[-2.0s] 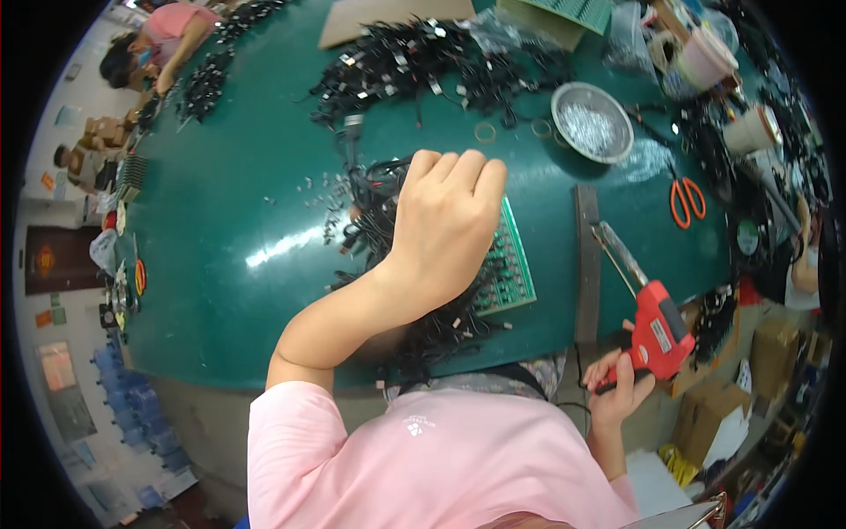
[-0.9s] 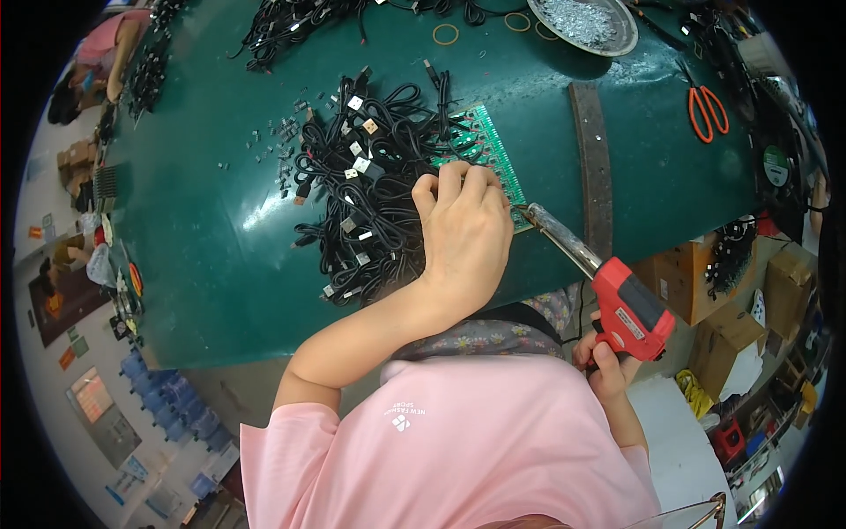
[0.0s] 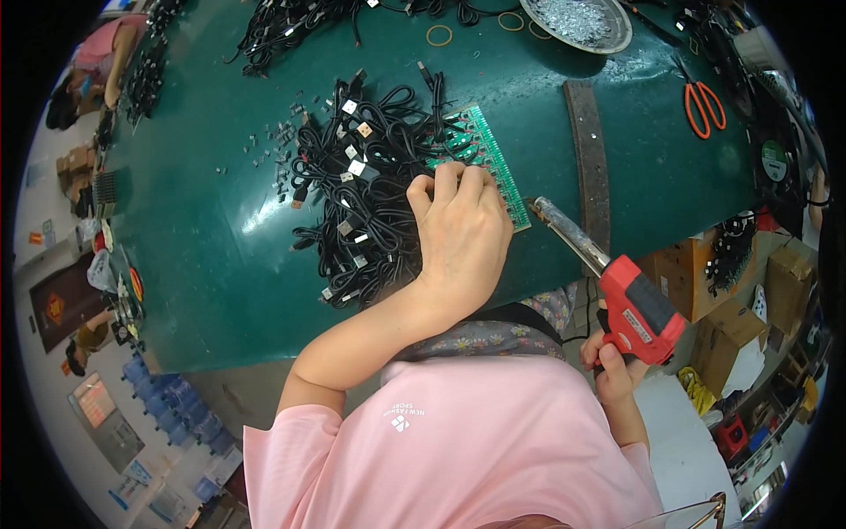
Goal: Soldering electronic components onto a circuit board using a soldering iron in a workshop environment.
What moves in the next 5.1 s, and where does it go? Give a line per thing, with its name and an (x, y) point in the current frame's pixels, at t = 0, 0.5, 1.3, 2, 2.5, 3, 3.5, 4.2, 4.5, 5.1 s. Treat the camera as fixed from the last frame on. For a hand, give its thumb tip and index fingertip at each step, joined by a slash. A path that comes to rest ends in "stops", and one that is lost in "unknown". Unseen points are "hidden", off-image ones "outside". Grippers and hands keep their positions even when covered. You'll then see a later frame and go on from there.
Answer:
red soldering gun: (629, 294) (623, 299) (619, 301) (632, 300) (615, 301) (678, 258) (688, 127) (690, 204) (691, 207) (663, 195)
coiled black USB cable: hidden hidden hidden hidden hidden hidden hidden hidden (415, 326) (482, 190)
left hand: (494, 207)/(492, 202) (494, 216)/(498, 208) (498, 216)/(495, 212) (498, 215)/(496, 213) (497, 215)/(494, 213) (495, 213)/(493, 211) (424, 171)/(428, 133) (407, 313)/(413, 293) (385, 341)/(405, 315) (468, 193)/(474, 191)
right hand: (603, 346)/(610, 302) (603, 350)/(607, 305) (600, 351)/(600, 316) (605, 352)/(613, 310) (595, 351)/(597, 320) (650, 307)/(657, 278) (663, 173)/(656, 173) (660, 251)/(669, 209) (652, 258)/(672, 217) (573, 254)/(622, 197)

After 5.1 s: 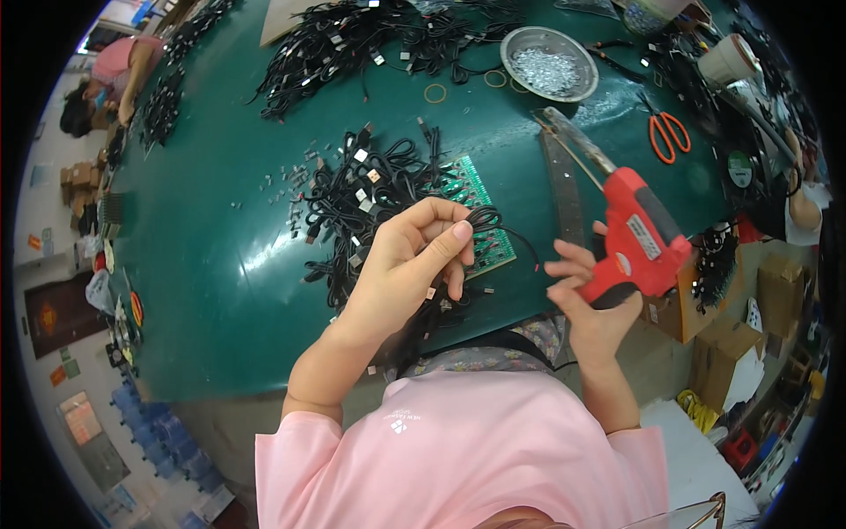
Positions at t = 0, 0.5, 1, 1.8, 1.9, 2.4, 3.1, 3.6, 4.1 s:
red soldering gun: (631, 216) (589, 222) (628, 256) (565, 223) (570, 224) (576, 231) (580, 226) (564, 213) (569, 212)
coiled black USB cable: (476, 222) (476, 289) (484, 288) (497, 287) (494, 287) (506, 296) (510, 291) (502, 273) (508, 272)
left hand: (464, 225)/(469, 224) (479, 307)/(482, 255) (473, 287)/(470, 280) (476, 282)/(482, 272) (479, 293)/(490, 279) (492, 303)/(498, 293) (492, 304)/(506, 286) (500, 277)/(496, 264) (503, 279)/(498, 268)
right hand: (555, 275)/(596, 223) (528, 288)/(539, 271) (600, 301)/(612, 266) (513, 288)/(524, 265) (508, 289)/(516, 270) (519, 298)/(528, 279) (520, 289)/(528, 286) (514, 273)/(523, 263) (515, 274)/(542, 230)

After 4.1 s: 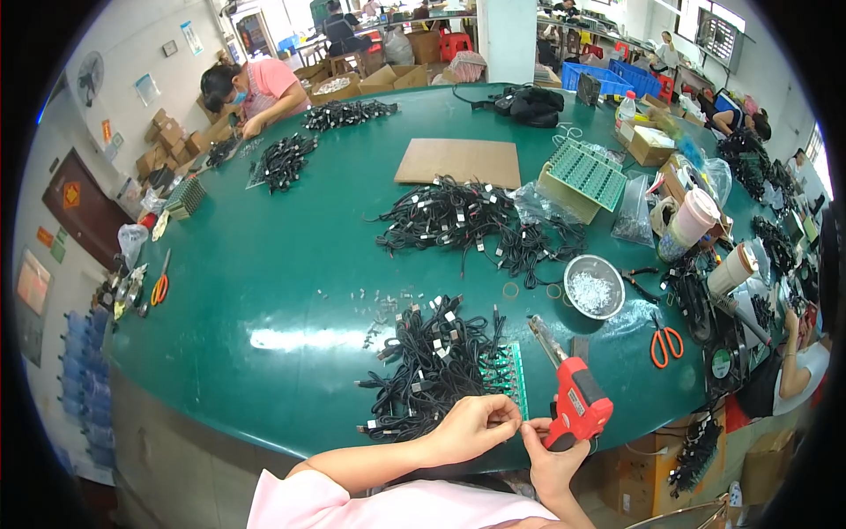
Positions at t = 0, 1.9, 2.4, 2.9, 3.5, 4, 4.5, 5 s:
red soldering gun: (575, 389) (595, 472) (586, 474) (587, 476) (593, 473) (595, 477) (589, 486) (591, 483)
right hand: (525, 426)/(553, 400) (579, 502)/(571, 486) (569, 507)/(566, 487) (571, 506)/(569, 495) (576, 506)/(574, 493) (578, 508)/(573, 490) (572, 517)/(568, 495) (576, 514)/(569, 496)

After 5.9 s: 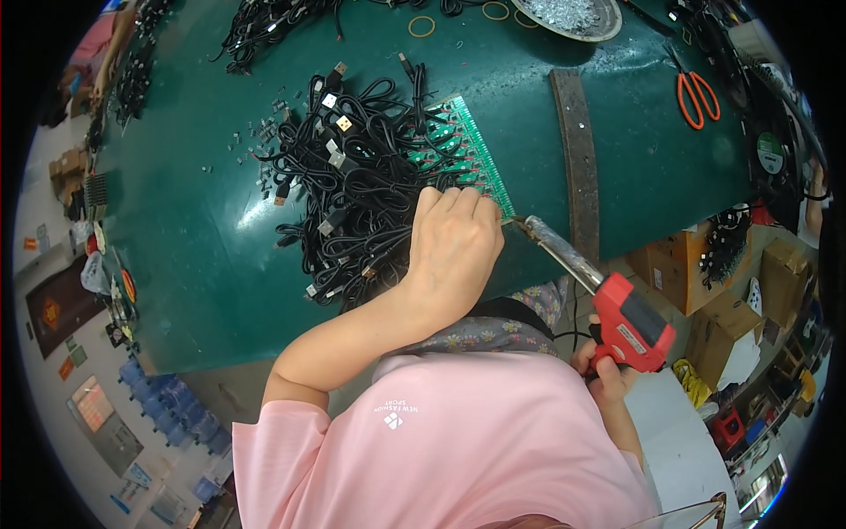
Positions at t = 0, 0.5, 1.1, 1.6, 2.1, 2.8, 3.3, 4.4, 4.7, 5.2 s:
right hand: (601, 359)/(594, 327) (602, 357)/(596, 318) (599, 352)/(592, 312) (600, 354)/(593, 314) (602, 352)/(591, 311) (599, 353)/(591, 309) (595, 356)/(588, 313) (592, 353)/(592, 321) (584, 353)/(580, 347) (591, 351)/(586, 347)

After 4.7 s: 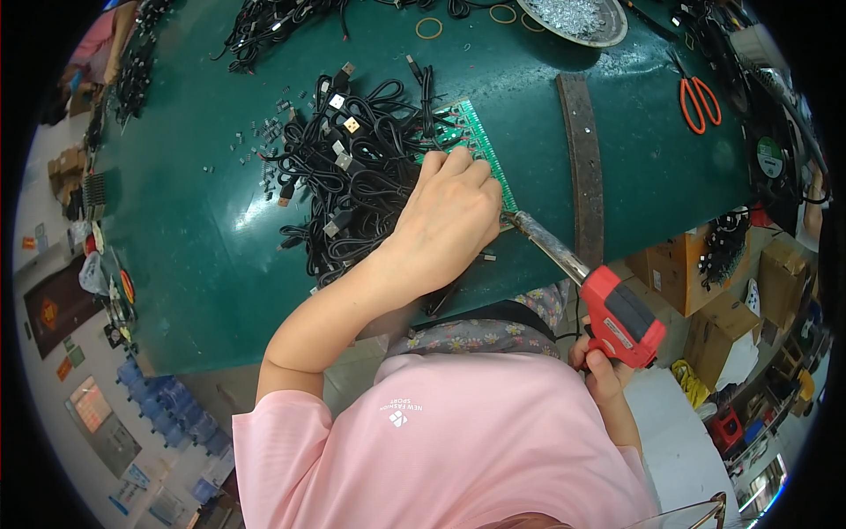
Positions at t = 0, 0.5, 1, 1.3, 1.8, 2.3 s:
red soldering gun: (608, 303) (620, 302) (717, 104) (664, 37) (680, 35) (662, 46)
left hand: (489, 210)/(485, 207) (490, 207)/(486, 203) (496, 224)/(500, 199) unknown
right hand: (588, 352)/(583, 347) (595, 351)/(589, 347) (680, 146)/(663, 155) (637, 75)/(636, 90) (647, 66)/(647, 86) (630, 79)/(627, 86)

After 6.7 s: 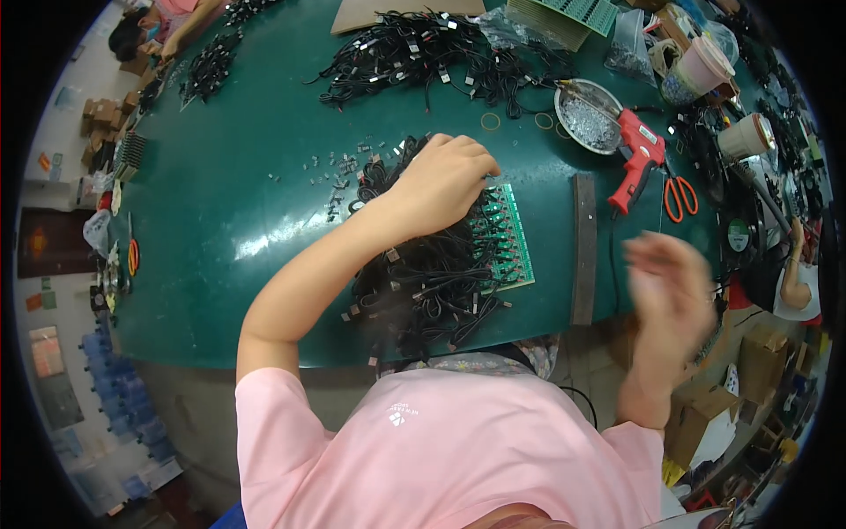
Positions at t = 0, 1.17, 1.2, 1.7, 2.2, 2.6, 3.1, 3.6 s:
green circuit board with attached black USB cables: (443, 254) (436, 266) (434, 264) (134, 362) (328, 77) (132, 154) (200, 221) (200, 231)
left hand: (482, 183)/(489, 169) (492, 183)/(483, 160) (489, 185)/(480, 163) (374, 27)/(343, 30) (247, 61)/(268, 40) (233, 182)/(244, 174) (305, 208)/(305, 198) (340, 214)/(285, 168)
right hand: (639, 276)/(653, 236) (525, 265)/(518, 250) (525, 263)/(517, 246) (598, 101)/(580, 74) unknown

